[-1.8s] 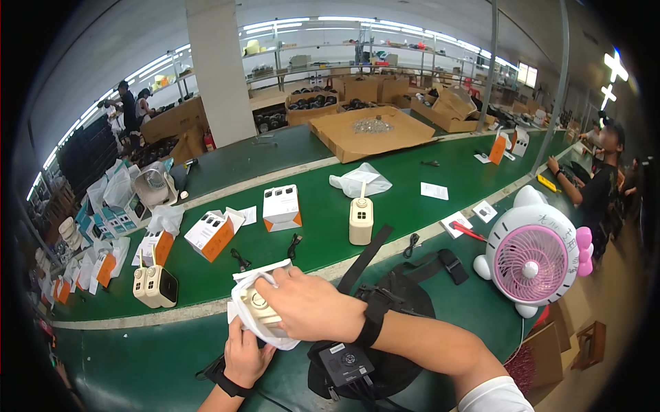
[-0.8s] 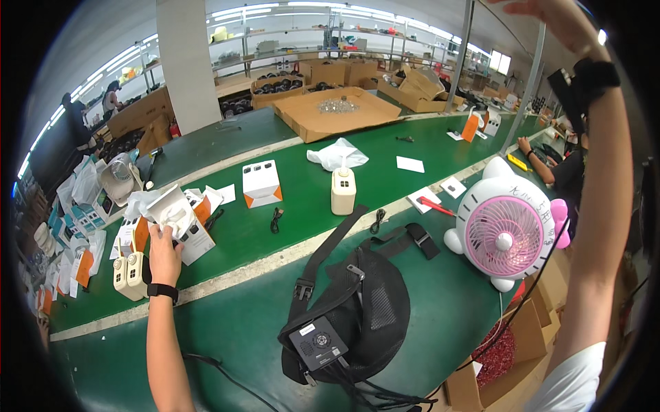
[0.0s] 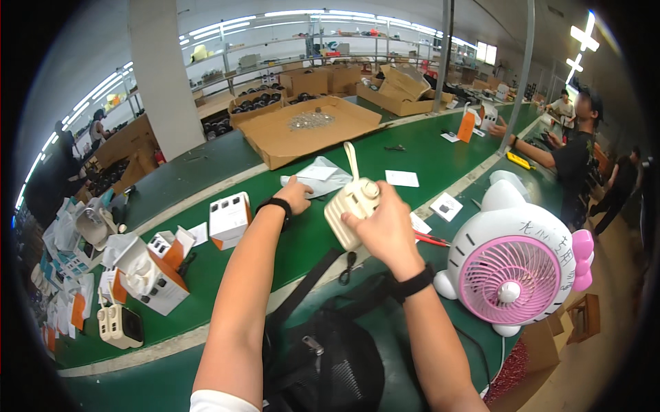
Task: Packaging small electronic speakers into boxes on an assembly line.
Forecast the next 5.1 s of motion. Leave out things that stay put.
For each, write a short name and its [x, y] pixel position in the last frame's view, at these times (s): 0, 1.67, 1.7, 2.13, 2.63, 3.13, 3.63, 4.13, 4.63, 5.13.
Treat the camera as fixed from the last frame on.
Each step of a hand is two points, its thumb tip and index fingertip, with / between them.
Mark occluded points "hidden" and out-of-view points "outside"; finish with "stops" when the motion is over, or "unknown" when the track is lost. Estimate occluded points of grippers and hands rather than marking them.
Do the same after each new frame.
white and orange box: [229, 219] [229, 219] [229, 219] [229, 219] [229, 219] [290, 208] [300, 302] [280, 269] [317, 208] [336, 198]
cream portable speaker: [352, 211] [235, 293] [237, 293] [297, 239] [406, 177] [393, 168] [264, 260] [259, 285] [280, 206] [275, 207]
cream portable speaker: [125, 325] [125, 325] [125, 325] [125, 325] [125, 325] [125, 325] [125, 325] [125, 325] [125, 325] [197, 291]
translucent white plastic bag: [318, 179] [190, 245] [192, 245] [239, 235] [416, 186] [406, 189] [306, 243] [289, 267] [315, 187] [337, 175]
translucent white plastic bag: [146, 232] [146, 232] [146, 232] [146, 232] [146, 232] [146, 232] [146, 232] [146, 232] [146, 232] [167, 222]
left hand: [307, 206]/[309, 193] [206, 260]/[216, 259] [211, 261]/[221, 260] [270, 274]/[282, 276] [350, 199]/[351, 209] [291, 205]/[280, 194] [267, 306]/[273, 285] [277, 312]/[265, 281] [275, 236]/[271, 209] [166, 234]/[161, 216]
right hand: [349, 214]/[375, 192] [252, 308]/[252, 265] [254, 307]/[252, 266] [287, 250]/[297, 224] [395, 205]/[410, 174] [392, 214]/[404, 174] [280, 290]/[266, 264] [283, 274]/[270, 241] [287, 256]/[283, 227] [166, 318]/[175, 280]

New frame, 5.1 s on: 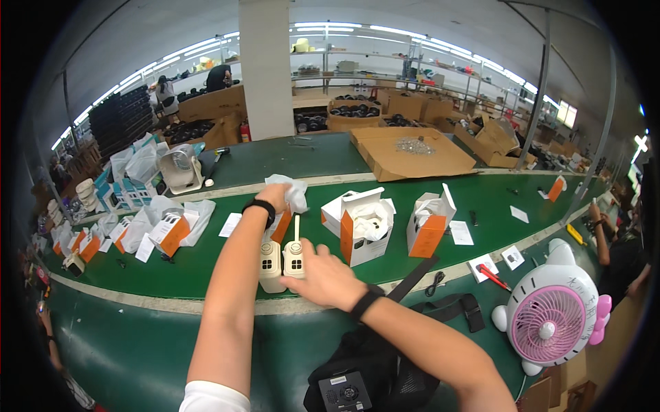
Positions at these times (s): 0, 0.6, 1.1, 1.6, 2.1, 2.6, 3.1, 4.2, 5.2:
white and orange box: [334, 213] [334, 213] [334, 213] [334, 213] [334, 213] [377, 209] hidden [338, 291] [400, 194]
cream portable speaker: [295, 263] [358, 272] [412, 310] [326, 352] [377, 311] [594, 258] [547, 234] [371, 315] [417, 197]
translucent white plastic bag: [290, 193] [251, 316] [246, 310] [257, 329] [352, 307] [576, 262] [500, 237] [353, 313] [414, 195]
left hand: [284, 203]/[284, 185] [215, 294]/[226, 288] [277, 334]/[262, 328] [243, 314]/[254, 325] [365, 382]/[355, 378] [379, 190]/[373, 176] [382, 213]/[384, 193] [343, 342]/[346, 309] [415, 224]/[409, 210]
right hand: [287, 278]/[305, 246] [372, 267]/[383, 241] [446, 303]/[417, 271] [318, 360]/[333, 314] [345, 328]/[359, 287] [519, 278]/[524, 278] [481, 279]/[536, 239] [364, 323]/[363, 298] [550, 265]/[545, 258]

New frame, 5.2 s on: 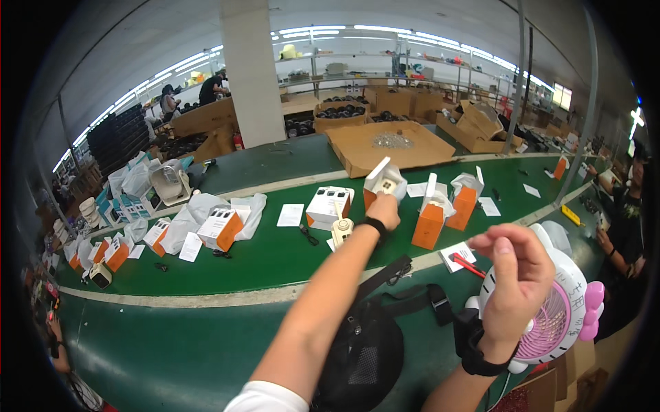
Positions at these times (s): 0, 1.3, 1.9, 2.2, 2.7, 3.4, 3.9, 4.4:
white and orange box: [382, 186] [405, 191] stops
white and orange box: [330, 207] [330, 207] [330, 207] [330, 207] [330, 207] [358, 212] [370, 215] hidden
cream portable speaker: [342, 233] [402, 194] [316, 252] [316, 275] [366, 234] [427, 202] [469, 204] [353, 245]
translucent white plastic bag: [391, 185] hidden [419, 174] [419, 174] [419, 174] hidden hidden hidden
translucent white plastic bag: [249, 212] [266, 216] [290, 304] [303, 279] [385, 230] [457, 202] [472, 199] [345, 243]
left hand: [390, 213]/[385, 200] [259, 206]/[262, 206] [285, 275]/[284, 269] [341, 310]/[351, 309] [390, 273]/[409, 272] [345, 211]/[350, 197] [356, 222]/[357, 209] [335, 292]/[334, 282]
right hand: [498, 238]/[492, 231] [420, 198]/[415, 185] [313, 283]/[335, 239] [336, 296]/[334, 269] [375, 249]/[384, 224] [447, 220]/[451, 206] [481, 227]/[479, 208] [352, 269]/[361, 240]

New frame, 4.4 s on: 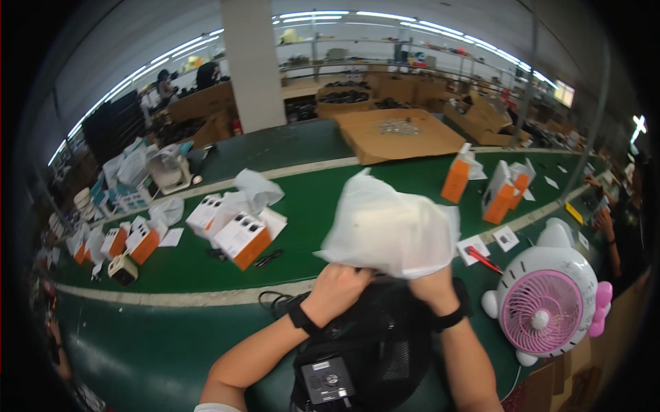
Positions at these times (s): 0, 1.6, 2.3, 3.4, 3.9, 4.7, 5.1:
white and orange box: [242, 240] [242, 240] [242, 240] [242, 240] [310, 245] [321, 257] [352, 237]
cream portable speaker: [390, 231] [343, 201] hidden hidden hidden hidden hidden
cream portable speaker: [123, 270] [153, 266] [419, 210] [407, 215] [425, 212] [316, 258] [351, 242]
translucent white plastic bag: [390, 229] [343, 199] hidden hidden hidden hidden hidden
translucent white plastic bag: [258, 190] [258, 190] [272, 185] [399, 232] [428, 232] [312, 263] [345, 244]
left hand: [363, 279]/[362, 269] [156, 281]/[158, 257] [275, 177]/[271, 178] [347, 253]/[349, 244] [312, 248]/[305, 225] [320, 285]/[313, 263] [344, 265]/[346, 243]
right hand: [388, 255]/[396, 225] [293, 307]/[294, 275] [425, 215]/[425, 197] [422, 228]/[428, 210] [434, 229]/[442, 203] [355, 269]/[353, 241] [401, 235]/[403, 211]

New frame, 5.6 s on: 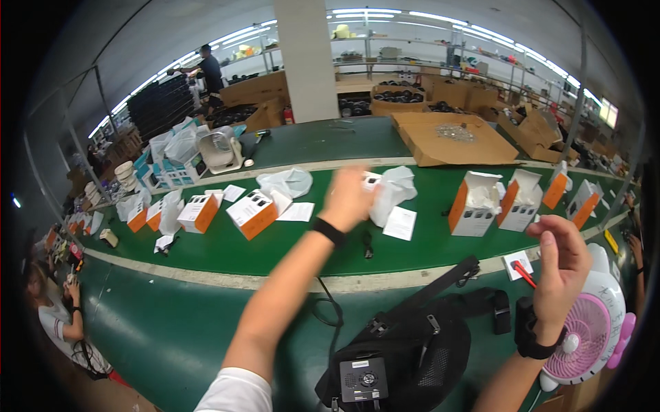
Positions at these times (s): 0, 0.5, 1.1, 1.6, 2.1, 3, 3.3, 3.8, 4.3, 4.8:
white and orange box: [370, 184] [370, 184] [370, 184] [370, 184] [374, 191] [136, 237] [130, 261] [127, 309] [138, 300] [125, 308]
white and orange box: [253, 213] [199, 223] [198, 228] stops
translucent white plastic bag: [393, 192] [393, 192] [405, 190] [425, 153] [409, 164] [223, 157] [228, 247] [196, 300] [174, 296] [127, 286]
left hand: [379, 189]/[368, 174] [207, 235]/[194, 222] [223, 234]/[215, 217] [207, 229]/[197, 224] [211, 227]/[202, 223] [218, 279]/[192, 194] [199, 293]/[175, 211] [161, 347]/[160, 268] [161, 328]/[156, 262] [114, 303]/[119, 309]
right hand: [545, 233]/[543, 218] [485, 237]/[482, 230] [382, 199]/[401, 174] [424, 150]/[427, 148] [394, 182]/[406, 163] [209, 214]/[199, 204] [191, 289]/[217, 295] [179, 351]/[193, 346] [167, 356]/[161, 319] [272, 191]/[282, 161]

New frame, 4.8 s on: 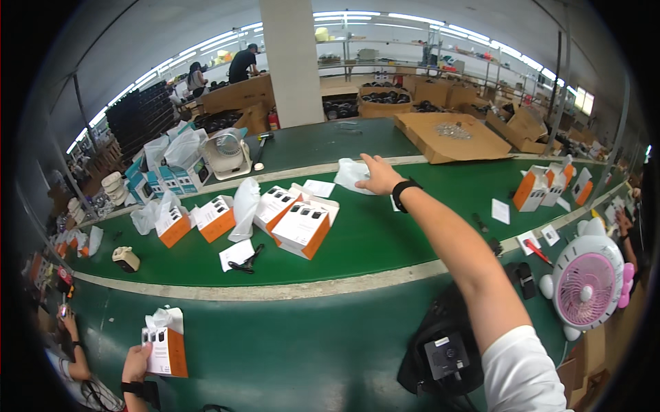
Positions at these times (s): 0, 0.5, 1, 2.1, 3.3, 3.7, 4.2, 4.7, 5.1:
white and orange box: [165, 348] [126, 333] stops
white and orange box: [303, 228] [304, 221] [313, 240] [192, 385] [148, 355] stops
white and orange box: [275, 208] [275, 208] [275, 208] [275, 208] [275, 208] [304, 205] [297, 278] [234, 383] [171, 364]
translucent white plastic bag: [160, 319] [141, 313] stops
translucent white plastic bag: [354, 175] [357, 195] [331, 215] [222, 321] [146, 323] stops
translucent white plastic bag: [244, 208] [244, 208] [244, 208] [244, 208] [309, 148] [381, 196] [333, 209] [196, 311] [147, 347]
left hand: [148, 345]/[154, 351] [324, 246]/[289, 225] [322, 258]/[296, 231] outside/[170, 380] [209, 371]/[181, 318] [313, 213]/[288, 187] [313, 321]/[277, 262] [286, 408]/[220, 375] [192, 396]/[150, 361]
right hand: [359, 185]/[363, 155] [364, 203]/[368, 194] [344, 214]/[342, 214] [211, 368]/[210, 361] [328, 160]/[321, 149] [400, 190]/[392, 197] [357, 231]/[353, 222] [325, 363]/[304, 338] [245, 341]/[224, 296]

